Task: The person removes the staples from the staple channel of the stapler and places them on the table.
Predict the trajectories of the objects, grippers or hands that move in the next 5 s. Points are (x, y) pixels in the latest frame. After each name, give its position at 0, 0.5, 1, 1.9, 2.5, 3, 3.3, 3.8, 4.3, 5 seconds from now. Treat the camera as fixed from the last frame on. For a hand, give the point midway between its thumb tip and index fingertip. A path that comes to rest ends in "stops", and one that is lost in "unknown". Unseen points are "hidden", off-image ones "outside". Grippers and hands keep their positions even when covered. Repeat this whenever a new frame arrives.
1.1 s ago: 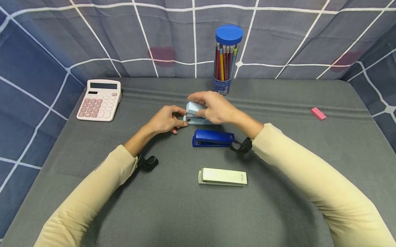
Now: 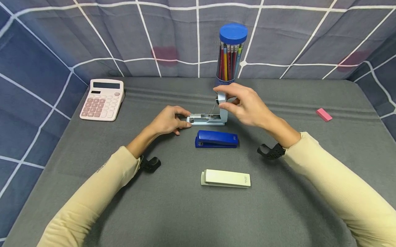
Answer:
light blue stapler: (212, 119) (222, 120) (221, 119) (243, 114) (247, 113) (248, 113) (249, 113) (242, 114) (242, 114) (238, 114)
right hand: (216, 98) (252, 109) (251, 116) (199, 121) (199, 120) (198, 117) (197, 115) (193, 117) (191, 112) (190, 115)

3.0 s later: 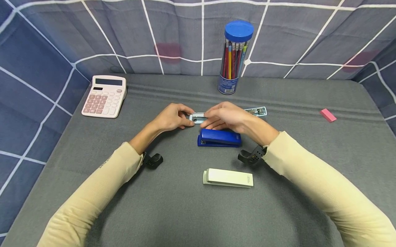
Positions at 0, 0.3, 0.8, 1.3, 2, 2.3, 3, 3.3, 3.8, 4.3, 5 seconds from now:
light blue stapler: (252, 112) (253, 112) (246, 113) (246, 113) (242, 114) (241, 113) (213, 120) (211, 119) (223, 118) stops
strip of staples: (199, 115) (198, 114) (196, 114) (195, 113) (196, 112) (197, 111) (205, 109) (212, 110) (234, 120) (268, 128) (275, 131)
right hand: (202, 115) (200, 114) (197, 116) (194, 110) (193, 114) (195, 112) (206, 110) (212, 108) (233, 122) (266, 130) (276, 133)

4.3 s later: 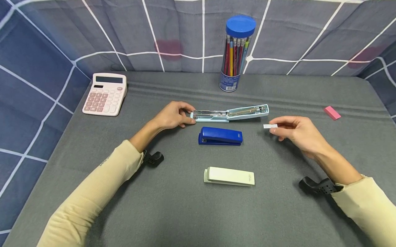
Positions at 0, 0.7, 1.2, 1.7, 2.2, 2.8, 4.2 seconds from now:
left hand: (193, 117) (193, 117) (193, 117) (193, 117) (194, 117) (192, 118) (203, 141)
right hand: (268, 128) (278, 131) (278, 131) (265, 128) (223, 133) (221, 135) (216, 135)

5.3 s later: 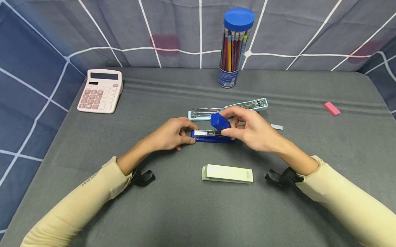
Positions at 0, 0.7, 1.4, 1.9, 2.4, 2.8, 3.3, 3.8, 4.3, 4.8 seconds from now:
dark blue stapler: (218, 132) (228, 136) (232, 137) (232, 137) (232, 137) (232, 137) (224, 135) (256, 134) stops
right hand: (220, 126) (248, 123) (264, 139) (264, 140) (265, 129) (239, 130) (210, 141) (207, 141) stops

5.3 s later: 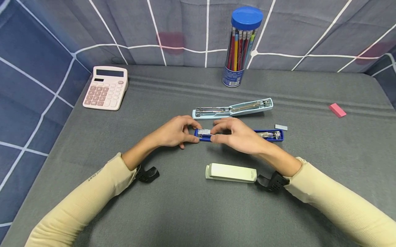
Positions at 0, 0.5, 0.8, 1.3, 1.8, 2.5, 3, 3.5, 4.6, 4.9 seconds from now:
dark blue stapler: (261, 134) (267, 135) (271, 134) (267, 135) (265, 134) (263, 134) (220, 138) (227, 139) (231, 137) (236, 137)
strip of staples: (205, 131) (203, 131) (202, 130) (203, 130) (203, 130) (202, 130) (208, 126) (217, 125) (238, 132) (247, 134)
right hand: (209, 138) (203, 135) (200, 132) (196, 132) (199, 134) (199, 131) (206, 125) (216, 129) (234, 135) (245, 137)

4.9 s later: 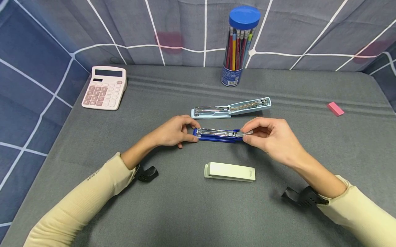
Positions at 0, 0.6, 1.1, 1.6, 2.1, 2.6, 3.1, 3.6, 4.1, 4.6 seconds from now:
strip of staples: (246, 133) (274, 140) (300, 140) (297, 140) (298, 142) stops
right hand: (243, 136) (271, 143) (298, 141) (297, 142) (296, 142) (297, 143) (298, 143) (297, 143) (305, 139) (287, 147)

